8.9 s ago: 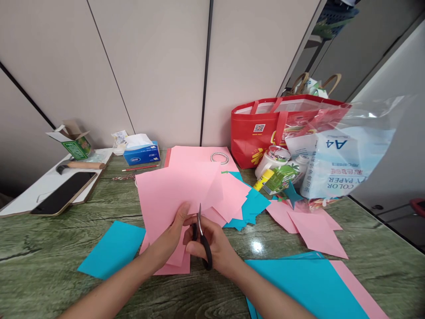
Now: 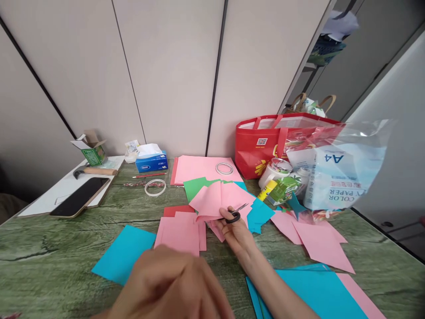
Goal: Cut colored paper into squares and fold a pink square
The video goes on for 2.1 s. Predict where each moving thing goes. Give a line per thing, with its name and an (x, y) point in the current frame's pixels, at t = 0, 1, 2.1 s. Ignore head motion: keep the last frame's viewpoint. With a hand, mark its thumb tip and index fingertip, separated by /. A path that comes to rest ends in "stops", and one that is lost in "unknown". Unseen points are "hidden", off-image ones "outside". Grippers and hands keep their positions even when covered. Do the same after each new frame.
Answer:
black-handled scissors: (235, 214) (225, 227) (251, 206)
pink rectangular paper sheet: (210, 201) (194, 213) (199, 191)
left hand: (211, 255)/(217, 304) (190, 195)/(203, 200) (190, 193)/(184, 180)
right hand: (221, 210)/(229, 208) (217, 228)/(217, 225) (233, 203)/(242, 199)

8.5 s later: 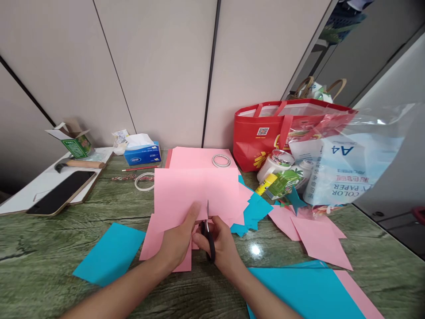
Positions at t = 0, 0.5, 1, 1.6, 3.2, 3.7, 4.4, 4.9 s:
pink rectangular paper sheet: hidden (197, 195) (200, 196) (203, 198) (203, 198) (204, 198) (206, 201) (206, 201)
right hand: (188, 239)/(203, 229) (190, 237)/(201, 228) (189, 237)/(200, 226) (192, 237)/(202, 222) (191, 233)/(207, 229) (191, 234)/(203, 229) (193, 231)/(203, 226) (193, 230)/(207, 232)

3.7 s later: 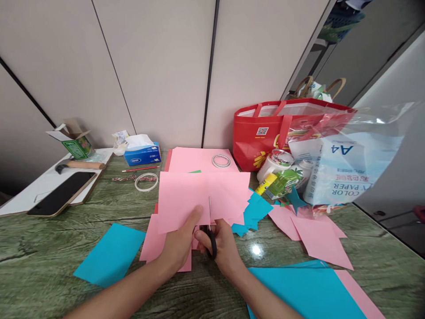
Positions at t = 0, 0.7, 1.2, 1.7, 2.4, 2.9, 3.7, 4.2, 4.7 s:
black-handled scissors: (211, 230) (213, 229) (213, 230) (206, 229) (224, 216) (234, 216) (203, 236) (205, 234) (206, 233)
pink rectangular paper sheet: (203, 198) (205, 201) (205, 201) (189, 197) (190, 239) (212, 195) (196, 191) (186, 188) (188, 190)
left hand: (202, 207)/(202, 228) (205, 210)/(205, 218) (205, 210)/(205, 220) (196, 199)/(194, 214) (191, 206)/(187, 210) (212, 219)/(205, 202) unknown
right hand: (190, 234)/(203, 229) (193, 231)/(203, 226) (193, 230)/(207, 232) (192, 236)/(194, 228) (210, 215)/(207, 207) (225, 203)/(226, 198) (188, 250)/(188, 231) (191, 248)/(190, 228) (193, 247)/(191, 225)

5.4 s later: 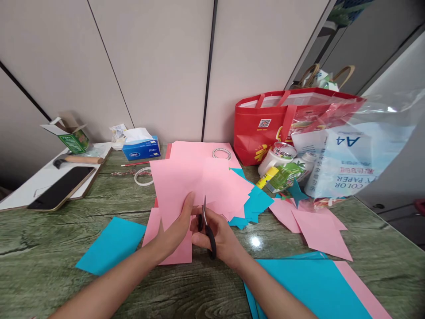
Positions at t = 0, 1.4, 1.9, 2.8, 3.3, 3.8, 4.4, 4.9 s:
black-handled scissors: (205, 227) (205, 226) (205, 225) (208, 225) (208, 223) (208, 223) (211, 222) (211, 220)
pink rectangular paper sheet: (189, 186) (188, 185) (188, 185) (191, 188) (191, 188) (192, 188) (197, 191) (197, 190)
left hand: (196, 191)/(210, 213) (196, 193)/(207, 207) (194, 193)/(205, 213) (195, 196)/(203, 207) (197, 194)/(205, 210) (199, 195)/(209, 230) (201, 199)/(202, 208) (201, 199)/(204, 208)
right hand: (191, 244)/(191, 218) (191, 238)/(193, 223) (191, 238)/(192, 224) (191, 235)/(199, 223) (192, 232)/(196, 220) (191, 231)/(195, 220) (193, 230)/(204, 223) (193, 228)/(205, 223)

